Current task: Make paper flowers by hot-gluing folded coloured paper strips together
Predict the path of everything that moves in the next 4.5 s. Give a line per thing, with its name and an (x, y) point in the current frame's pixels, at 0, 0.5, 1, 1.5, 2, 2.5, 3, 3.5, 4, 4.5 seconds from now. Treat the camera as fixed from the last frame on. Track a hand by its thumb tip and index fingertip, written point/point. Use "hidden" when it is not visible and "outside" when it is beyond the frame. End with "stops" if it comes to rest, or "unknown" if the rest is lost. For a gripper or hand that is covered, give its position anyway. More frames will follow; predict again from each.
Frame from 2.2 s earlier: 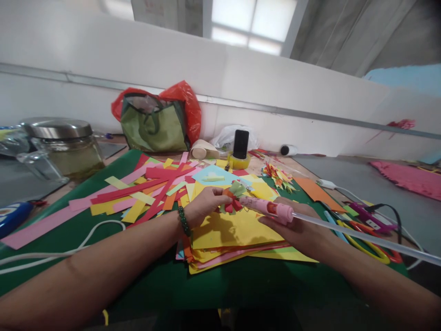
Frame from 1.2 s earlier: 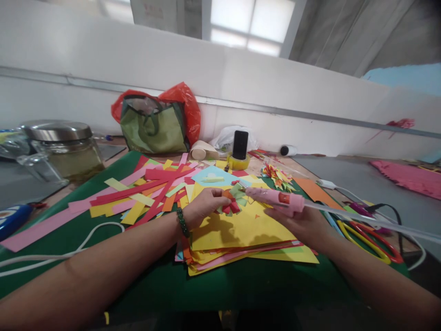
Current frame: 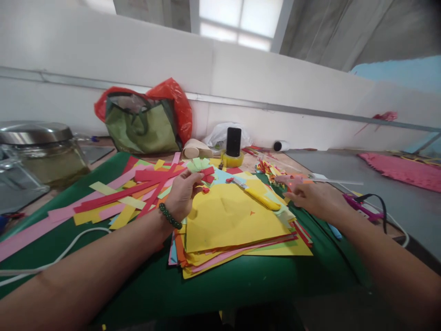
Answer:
red and green paper flower: (201, 171) (193, 167) (207, 178) (219, 188) stops
small folded red paper petal: (205, 189) (204, 191) (238, 165) (227, 188) (226, 191) hidden hidden hidden hidden hidden
left hand: (207, 174)/(199, 174) (201, 170)/(191, 168) unknown
right hand: (284, 194)/(298, 202) (209, 192)/(204, 190) (239, 164)/(236, 163) (229, 187)/(224, 189) (230, 189)/(224, 192) (229, 189)/(227, 192) (241, 171)/(248, 182) (230, 189)/(233, 192) (229, 189)/(233, 192) (225, 194)/(225, 171)

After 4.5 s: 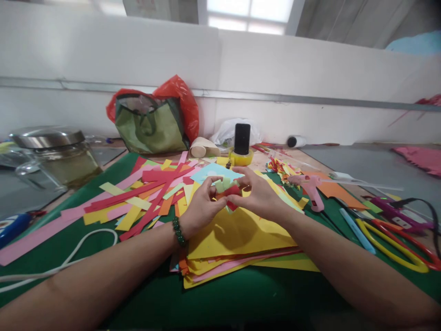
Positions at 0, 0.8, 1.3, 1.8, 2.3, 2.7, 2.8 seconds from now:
left hand: (233, 197)/(225, 180) (232, 202)/(228, 181) (231, 203)/(227, 181) (229, 197)/(224, 181) (224, 196)/(221, 179) (229, 198)/(223, 179) (225, 190)/(218, 173)
right hand: (231, 196)/(231, 170) (233, 197)/(227, 174) (234, 196)/(229, 174) (234, 196)/(230, 173) (251, 171)/(266, 193) (253, 156)/(248, 161) unknown

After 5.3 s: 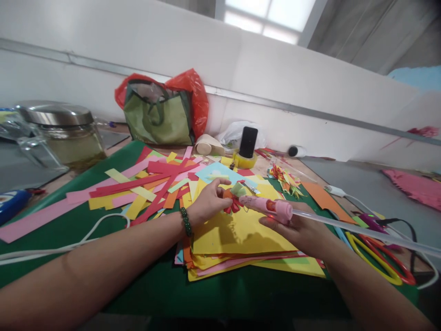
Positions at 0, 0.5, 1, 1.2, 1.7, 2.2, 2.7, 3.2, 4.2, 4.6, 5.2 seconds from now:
pink hot glue gun: (269, 207) (270, 207) (272, 207) (298, 195) (336, 182) (327, 200) stops
red and green paper flower: (234, 197) (235, 197) (236, 198) (236, 198) (225, 184) (220, 178) (221, 181) (227, 184) (232, 194) stops
small folded red paper petal: hidden hidden hidden hidden (243, 182) (243, 182) (237, 181) (256, 168) (237, 194) (236, 195) hidden
left hand: (234, 203)/(232, 186) (234, 203)/(232, 186) (232, 204)/(232, 186) (233, 204)/(233, 187) (229, 187)/(222, 174) (223, 180)/(215, 168) (225, 183)/(218, 172) (228, 188)/(222, 175) (234, 198)/(230, 183) stops

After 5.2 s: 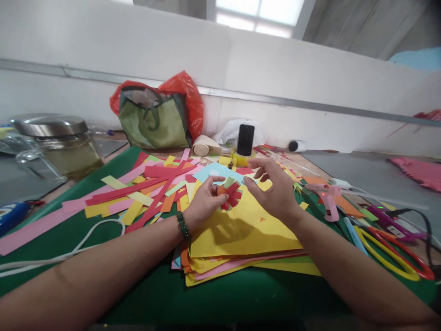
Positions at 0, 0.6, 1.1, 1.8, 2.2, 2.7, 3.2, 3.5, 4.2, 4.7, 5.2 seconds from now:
red and green paper flower: (230, 193) (230, 193) (232, 193) (232, 194) (232, 194) (232, 194) (232, 194) (232, 194) (232, 196) (232, 193) (246, 181)
left hand: (231, 196)/(225, 181) (235, 195)/(227, 180) (233, 195)/(225, 180) (236, 195)/(227, 181) (235, 196)/(226, 181) (235, 196)/(226, 181) (237, 196)/(227, 181) (237, 199)/(228, 182) (236, 201)/(230, 183) (230, 201)/(229, 183) (201, 166)/(205, 167)
right hand: (245, 179)/(244, 166) (233, 194)/(231, 173) (242, 179)/(244, 181) (238, 184)/(239, 187) (240, 184)/(242, 188) (241, 183)/(243, 188) (233, 193)/(233, 173) (236, 192)/(233, 174) (235, 194)/(231, 176) (235, 194)/(232, 175) (250, 180)/(247, 164)

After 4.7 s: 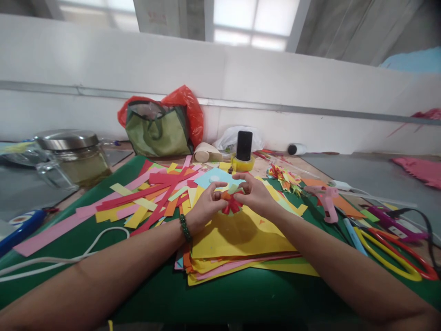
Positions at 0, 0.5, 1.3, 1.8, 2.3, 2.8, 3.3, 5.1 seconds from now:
red and green paper flower: (231, 197) (244, 185) (232, 198) (232, 199) (229, 193) (219, 180) (187, 161) hidden
left hand: (229, 204)/(228, 187) (201, 172)/(205, 173) (230, 202)/(227, 204) (232, 199)/(228, 203) (225, 189)/(222, 195) (214, 180)/(210, 183) (184, 166)/(181, 165) unknown
right hand: (233, 197)/(231, 180) (247, 184)/(245, 169) (238, 196)/(232, 182) (234, 200)/(229, 183) (242, 176)/(241, 166) (293, 145)/(287, 144) (243, 208)/(241, 198) (294, 239)/(290, 240)

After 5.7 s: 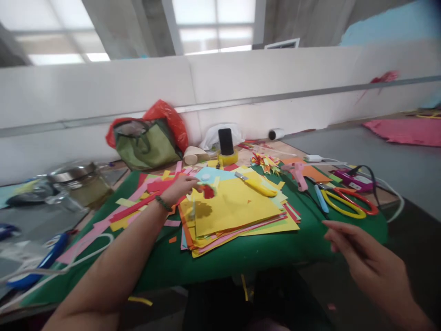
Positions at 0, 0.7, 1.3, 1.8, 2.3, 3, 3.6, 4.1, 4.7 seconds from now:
red and green paper flower: (207, 190) (206, 200) (215, 208) stops
long red paper strip: hidden hidden hidden hidden hidden hidden (159, 212) (171, 184) (212, 174)
left hand: (199, 186)/(199, 185) (202, 191)/(203, 183) (212, 216)/(205, 197) (192, 244)/(207, 230) (271, 315)/(276, 287) (175, 218)/(173, 232) (165, 204)/(160, 203) (167, 173)/(161, 168) (213, 173)/(201, 171)
right hand: (328, 233)/(318, 226) (322, 247)/(311, 237) (238, 228)/(226, 215) (226, 222)/(219, 212) (262, 300)/(276, 306) (295, 260)/(288, 262) unknown

